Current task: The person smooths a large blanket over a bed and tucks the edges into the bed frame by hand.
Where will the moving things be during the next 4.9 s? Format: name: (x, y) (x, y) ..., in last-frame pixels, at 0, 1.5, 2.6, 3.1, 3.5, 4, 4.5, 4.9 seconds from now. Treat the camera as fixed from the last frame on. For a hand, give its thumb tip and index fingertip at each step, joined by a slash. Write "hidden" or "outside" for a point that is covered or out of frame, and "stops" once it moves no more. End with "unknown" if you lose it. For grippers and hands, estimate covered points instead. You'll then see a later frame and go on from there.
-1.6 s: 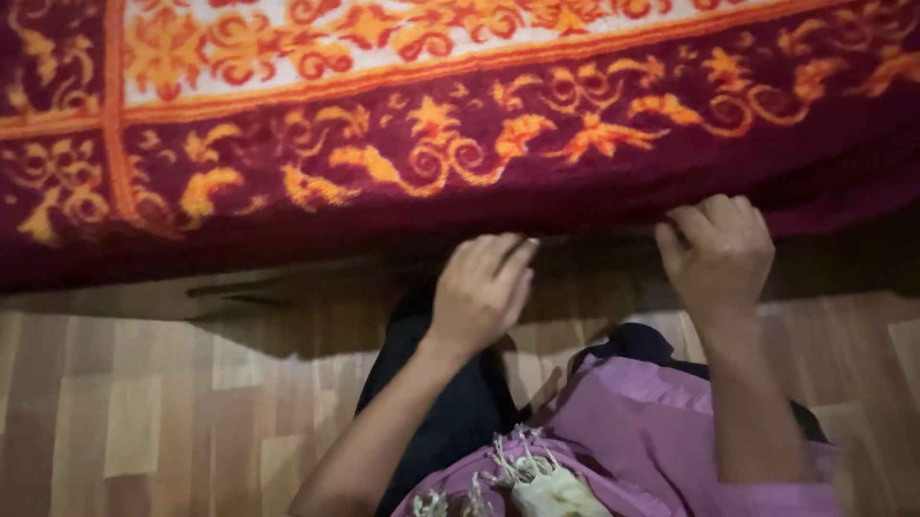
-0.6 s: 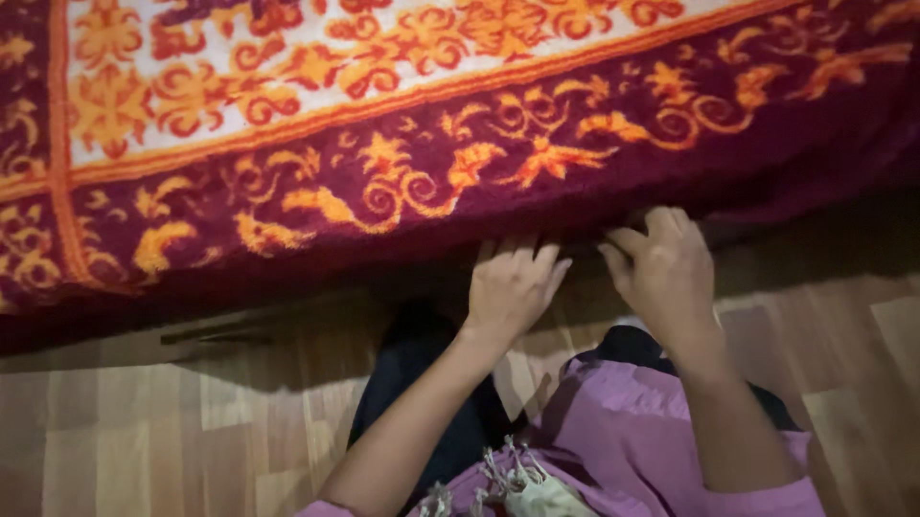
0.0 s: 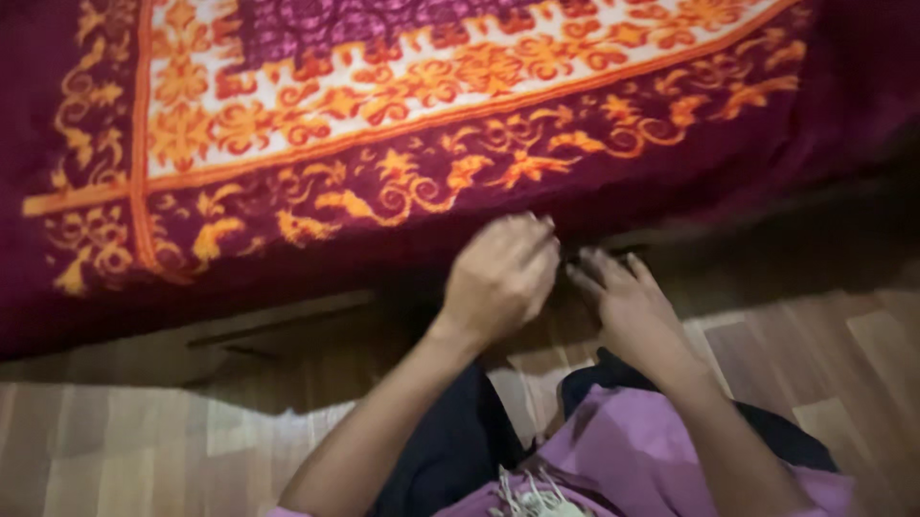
maroon and orange patterned blanket: (431, 136) (672, 58) outside outside (709, 28) (676, 15) (658, 71) (684, 99)
left hand: (551, 255)/(546, 224) (789, 13)/outside (759, 70)/(772, 31) (774, 17)/outside (707, 18)/(680, 15) (687, 28)/outside (674, 6)/outside (732, 100)/(701, 66)
right hand: (600, 317)/(576, 266) (787, 225)/(803, 207) (886, 79)/outside (916, 60)/outside unknown

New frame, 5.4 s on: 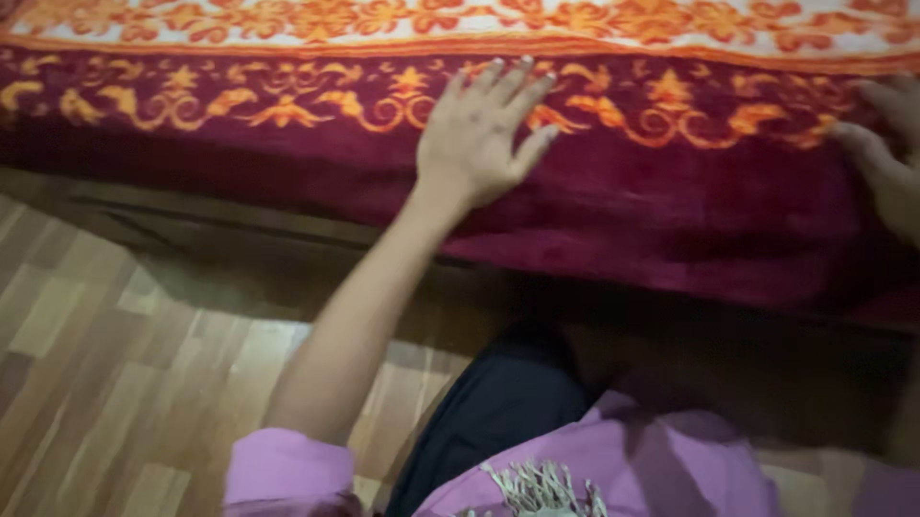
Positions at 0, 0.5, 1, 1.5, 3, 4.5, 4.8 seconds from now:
maroon and orange patterned blanket: (503, 129) (429, 124) (424, 114) (435, 117) (418, 122) (537, 122) (531, 120)
left hand: (550, 131)/(539, 74) (473, 260)/(470, 251) (441, 234)/(433, 226) (468, 243)/(453, 235) (443, 253)/(427, 239) (599, 289)/(588, 245) (587, 286)/(585, 256)
right hand: (847, 127)/(862, 94) (652, 312)/(665, 312) (573, 267)/(589, 245) (500, 277)/(520, 234) (532, 275)/(547, 249) (635, 270)/(662, 248) (637, 289)/(660, 260)

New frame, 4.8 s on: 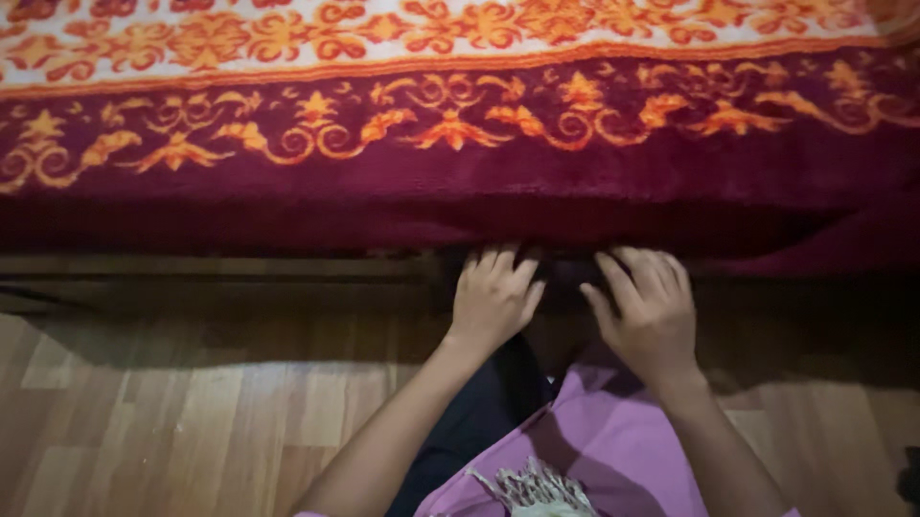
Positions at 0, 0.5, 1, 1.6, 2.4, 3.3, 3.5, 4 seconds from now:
maroon and orange patterned blanket: (460, 126) (428, 141) (422, 137) (427, 129) (427, 112) (467, 104) (513, 98) (611, 84)
left hand: (539, 286)/(533, 257) (535, 280)/(536, 243) (481, 269)/(463, 255) (474, 274)/(453, 255) (455, 270)/(436, 251) (677, 136)/(651, 68) (682, 143)/(640, 67) (662, 146)/(625, 77)
right hand: (587, 285)/(604, 254) (559, 283)/(574, 244) (537, 281)/(556, 244) (498, 293)/(516, 251) (573, 284)/(589, 253) (742, 441)/(777, 392) (778, 469)/(823, 425) outside

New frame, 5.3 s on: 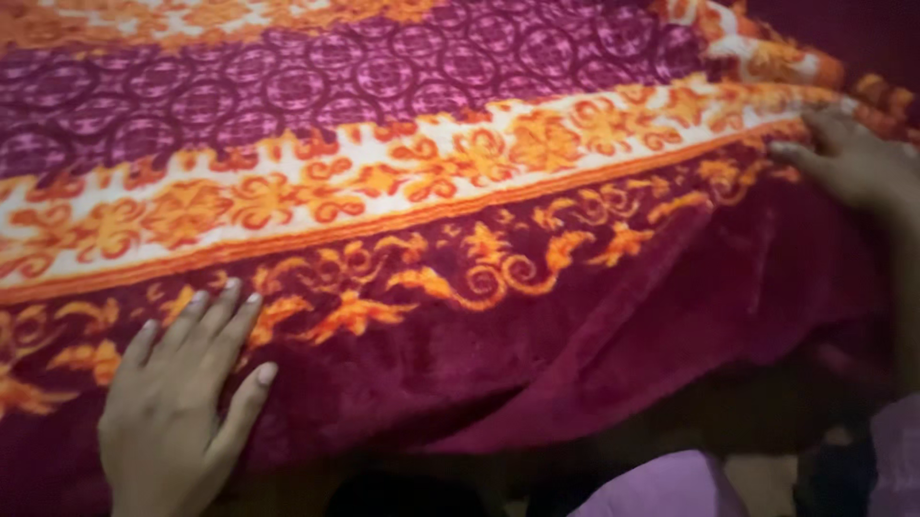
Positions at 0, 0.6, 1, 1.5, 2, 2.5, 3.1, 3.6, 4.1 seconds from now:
maroon and orange patterned blanket: (446, 215) (492, 272) (491, 260) (480, 270) (447, 275) (397, 291) (421, 305) (447, 292) (456, 291)
left hand: (272, 365)/(250, 291) (417, 507)/(421, 494) (493, 419)/(480, 389) (493, 447)/(485, 404) (491, 422)/(482, 436) (492, 467)/(494, 462) (472, 438)/(472, 408) (511, 434)/(510, 397) (526, 442)/(506, 401)
right hand: (791, 153)/(816, 117) (842, 379)/(875, 357) (790, 331)/(755, 319) (841, 383)/(837, 332) (811, 369)/(826, 351) (747, 390)/(755, 406) (625, 381)/(619, 369) (698, 377)/(670, 365) (664, 415)/(660, 377)

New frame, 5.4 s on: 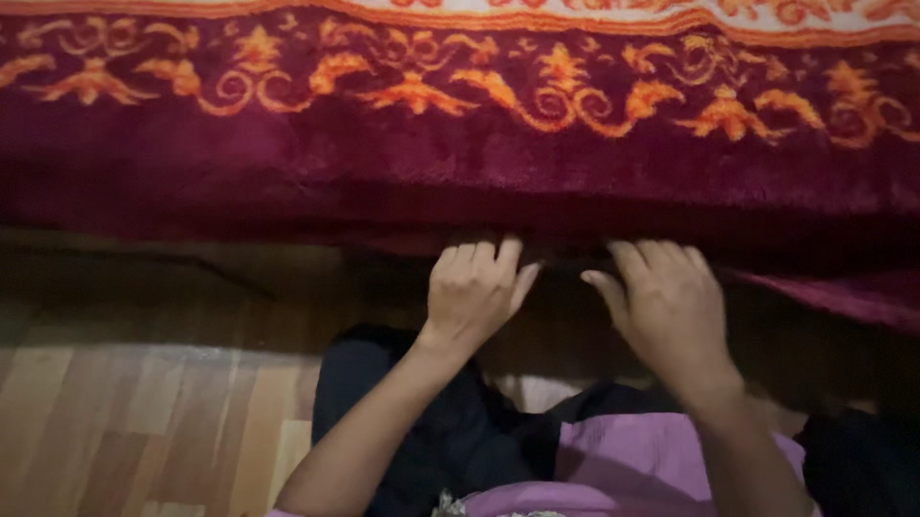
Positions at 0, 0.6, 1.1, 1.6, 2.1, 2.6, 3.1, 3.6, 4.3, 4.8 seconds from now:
maroon and orange patterned blanket: (474, 129) (433, 126) (397, 132) (379, 132) (348, 127) (323, 120) (340, 135) (369, 133) (412, 129) (449, 127)
left hand: (533, 271)/(509, 259) (461, 282)/(422, 255) (422, 264)/(408, 250) (419, 260)/(388, 232) (352, 241)/(327, 236) (226, 226)/(211, 224) (335, 247)/(320, 244) (364, 247)/(338, 243) (485, 281)/(475, 255) (525, 264)/(503, 239)
right hand: (587, 275)/(610, 244) (533, 303)/(562, 265) (452, 290)/(472, 238) (425, 293)/(447, 237) (391, 286)/(399, 238) (382, 294)/(404, 237) (395, 296)/(409, 239) (401, 296)/(408, 243) (548, 274)/(570, 253) (541, 286)/(562, 253)

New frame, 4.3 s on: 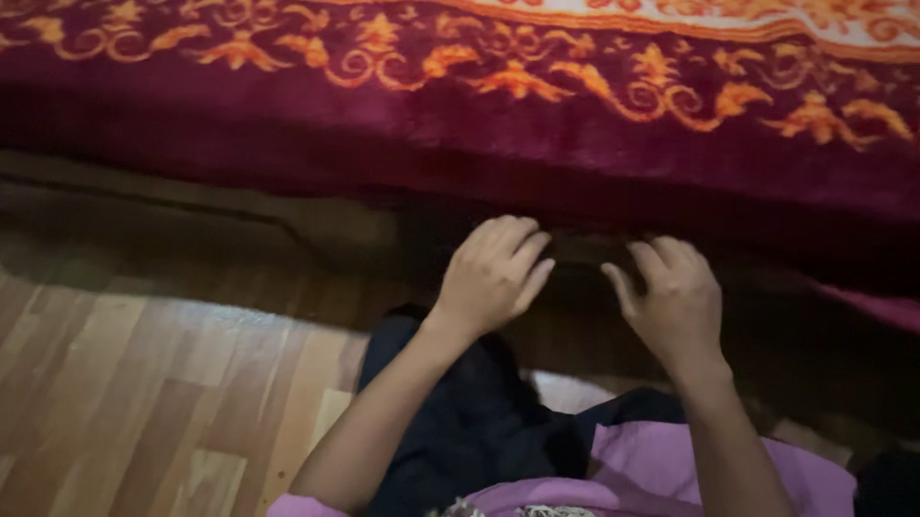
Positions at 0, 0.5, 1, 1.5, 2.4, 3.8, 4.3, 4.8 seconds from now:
maroon and orange patterned blanket: (496, 115) (529, 116) (589, 127) (641, 124) (678, 108) (690, 56) (713, 55) (919, 72)
left hand: (549, 263)/(543, 237) (586, 253)/(567, 228) (623, 293)/(619, 248) (735, 307)/(701, 280) (713, 281)/(691, 275) (709, 286)/(694, 272) (705, 278)/(687, 264) (688, 263)/(674, 243)
right hand: (608, 265)/(633, 245) (599, 276)/(624, 246) (696, 293)/(718, 268) (792, 270)/(793, 261) (819, 328)/(828, 293) (824, 307)/(822, 269) (805, 304)/(810, 287) outside

